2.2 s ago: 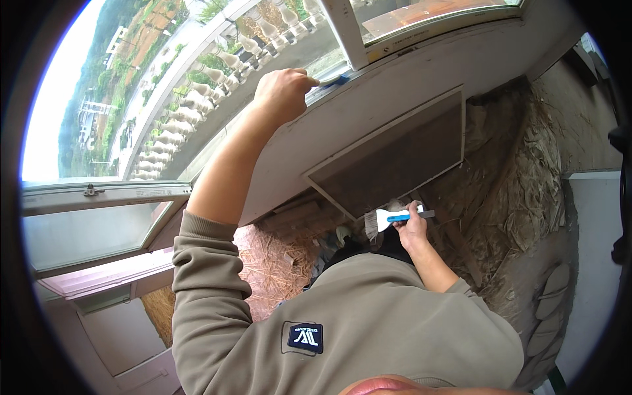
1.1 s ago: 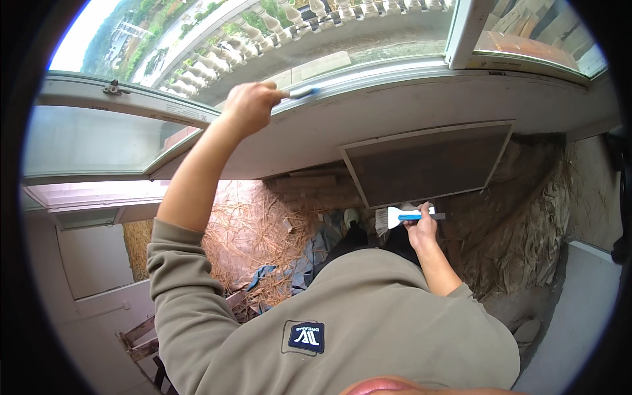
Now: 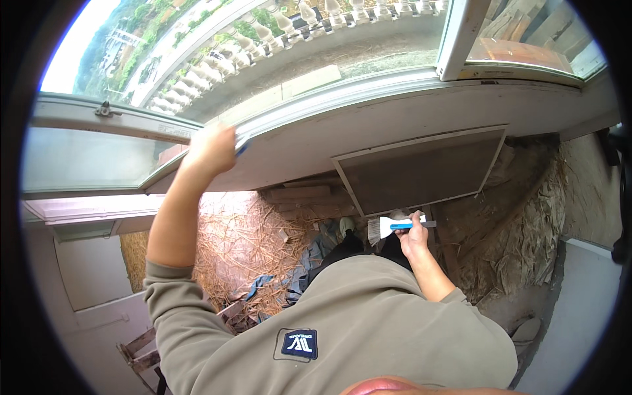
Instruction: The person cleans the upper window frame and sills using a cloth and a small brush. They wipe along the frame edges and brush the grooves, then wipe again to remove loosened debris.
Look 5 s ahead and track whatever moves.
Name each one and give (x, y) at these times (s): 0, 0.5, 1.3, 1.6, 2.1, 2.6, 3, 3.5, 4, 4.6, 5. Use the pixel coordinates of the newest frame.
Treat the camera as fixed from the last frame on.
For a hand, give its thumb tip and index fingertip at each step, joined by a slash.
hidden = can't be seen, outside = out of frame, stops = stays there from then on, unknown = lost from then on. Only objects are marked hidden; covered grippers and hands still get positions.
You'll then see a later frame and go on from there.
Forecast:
small white brush with blue bristles: (240, 146) (222, 140) (246, 156) (223, 153) (174, 189) (169, 189) (174, 180) (198, 169) (189, 164) (195, 161) (211, 153)
wide white brush with blue scraper tool: (396, 226) (394, 220) (384, 222) (382, 222) (371, 223) (356, 226) (355, 225) (349, 227) (350, 227) stops
left hand: (232, 149)/(234, 146) (222, 158)/(223, 155) (225, 169)/(228, 162) (218, 171)/(218, 160) (179, 200)/(181, 191) (170, 199)/(173, 193) (168, 192)/(171, 185) (189, 184)/(193, 172) (178, 176)/(184, 165) (182, 179)/(187, 166) (197, 175)/(202, 158)
right hand: (419, 210)/(409, 217) (415, 200)/(406, 208) (404, 200)/(396, 209) (401, 200)/(393, 209) (390, 202)/(382, 210) (372, 203)/(366, 212) (371, 203)/(365, 212) (364, 205)/(359, 214) (366, 205)/(360, 214) (371, 209)/(365, 217) (372, 210)/(365, 218)

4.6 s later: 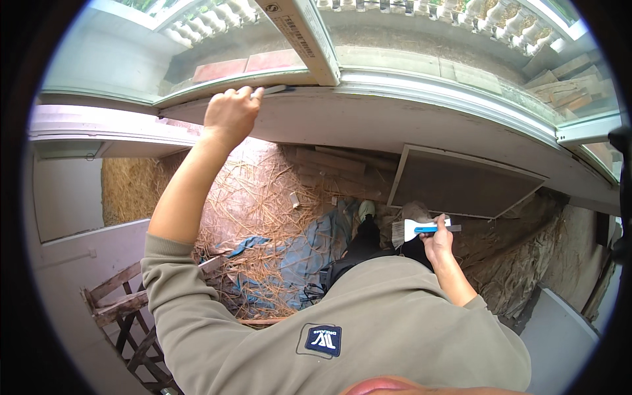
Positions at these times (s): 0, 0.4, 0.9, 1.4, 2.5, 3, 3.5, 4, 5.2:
small white brush with blue bristles: (271, 91) (311, 90) (337, 88) (373, 93) (397, 105) (543, 127) (258, 152) (237, 28) (310, 72)
wide white brush with blue scraper tool: (420, 228) (421, 229) (426, 227) (433, 226) (453, 227) (464, 231) (469, 227) (456, 227) (451, 229)
sliding glass window sash with white frame: (173, 47) (173, 47) (173, 47) (173, 47) (173, 47) (173, 47) (173, 47) (113, 23) (458, 2)
left hand: (242, 108)/(255, 93) (277, 110)/(292, 90) (320, 114)/(322, 101) (342, 116)/(344, 106) (396, 138)/(399, 124) (524, 137)/(530, 130) (273, 176)/(263, 165) (274, 34)/(270, 35) (316, 74)/(311, 66)
right hand: (444, 214)/(435, 220) (445, 215)/(436, 221) (450, 215)/(440, 220) (456, 213)/(447, 218) (475, 214)/(465, 219) (483, 218)/(475, 223) (490, 208)/(482, 216) (483, 216)/(473, 220) (478, 218)/(468, 222)

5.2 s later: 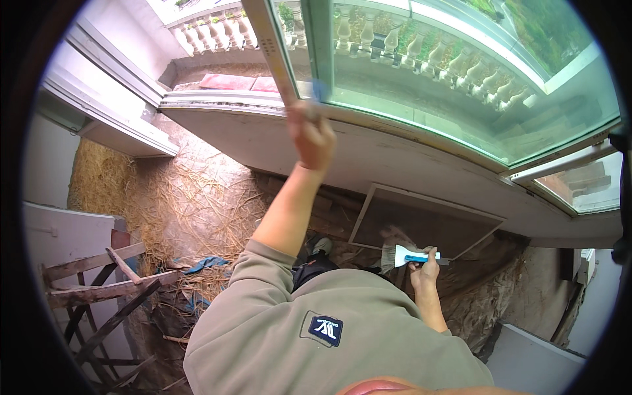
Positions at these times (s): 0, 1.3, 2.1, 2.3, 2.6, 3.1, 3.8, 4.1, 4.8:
small white brush with blue bristles: (313, 102) (266, 108) (248, 104) (266, 94) (231, 90) (243, 103) (153, 117) (159, 107) (157, 99)
wide white brush with blue scraper tool: (411, 257) (373, 260) (359, 253) (341, 241) (320, 238) (317, 240) (313, 231) stops
sliding glass window sash with white frame: (434, 64) (416, 76) stops
left hand: (317, 104)/(315, 97) (240, 99)/(249, 101) (232, 93)/(238, 96) (244, 88)/(254, 92) (230, 83)/(238, 87) (220, 107)/(231, 103) (149, 116)/(151, 118) (147, 111)/(152, 110) (148, 104)/(150, 103)
right hand: (436, 247)/(427, 251) (400, 249)/(389, 254) (385, 246)/(375, 250) (368, 237)/(357, 239) (349, 237)/(337, 238) (345, 236)/(334, 238) (339, 224)/(328, 227) stops

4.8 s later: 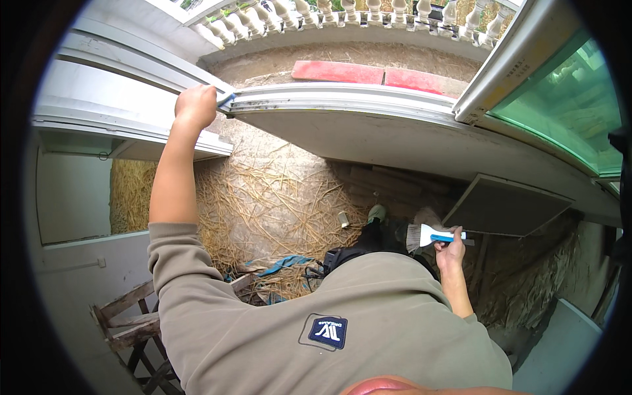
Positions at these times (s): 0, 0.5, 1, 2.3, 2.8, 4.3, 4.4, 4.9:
small white brush with blue bristles: (222, 101) (231, 109) (278, 105) (226, 118) (226, 116) (238, 104) (259, 110) (288, 106)
left hand: (210, 109)/(213, 108) (215, 109)/(220, 105) (260, 115)/(263, 117) (210, 123)/(213, 119) (211, 121)/(215, 117) (228, 119)/(236, 115) (241, 120)/(251, 116) (270, 124)/(280, 118)

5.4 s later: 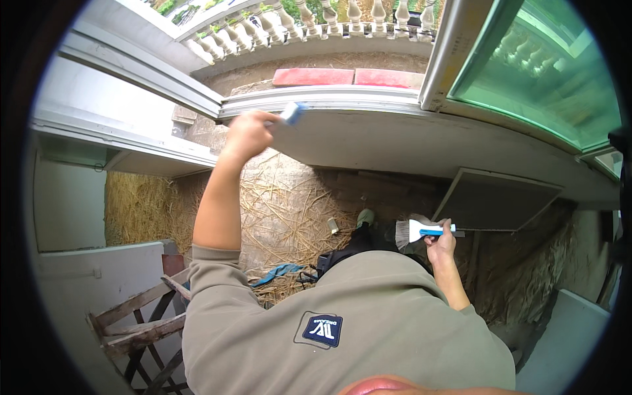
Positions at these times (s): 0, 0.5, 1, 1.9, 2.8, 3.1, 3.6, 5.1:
small white brush with blue bristles: (286, 116) (293, 111) (346, 117) (312, 108) (271, 105) (233, 104) (203, 135) (203, 164)
left hand: (267, 129)/(274, 121) (286, 122)/(288, 115) (328, 121)/(331, 115) (299, 111)/(311, 117) (239, 105)/(251, 104) (215, 112)/(223, 111) (195, 124)/(195, 126) (192, 159)/(195, 161)

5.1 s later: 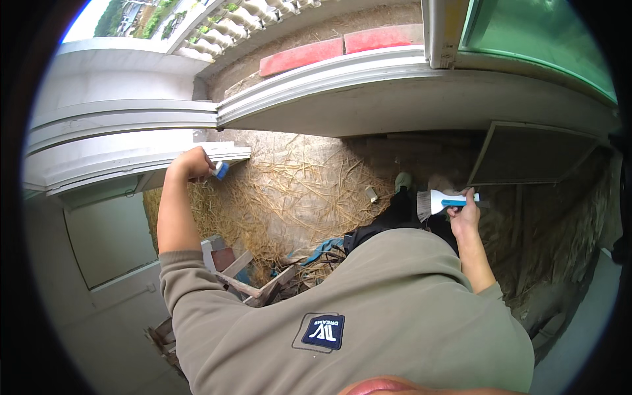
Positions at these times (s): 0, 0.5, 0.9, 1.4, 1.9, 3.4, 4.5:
small white brush with blue bristles: (217, 170) (206, 154) (206, 140) (215, 124) (216, 125) (209, 98) (256, 86)
left hand: (206, 169)/(210, 169) (196, 152)/(195, 151) (208, 152)/(209, 146) (207, 142)/(209, 139) (203, 137)/(211, 130) (200, 114)/(200, 112) (257, 97)/(265, 91)

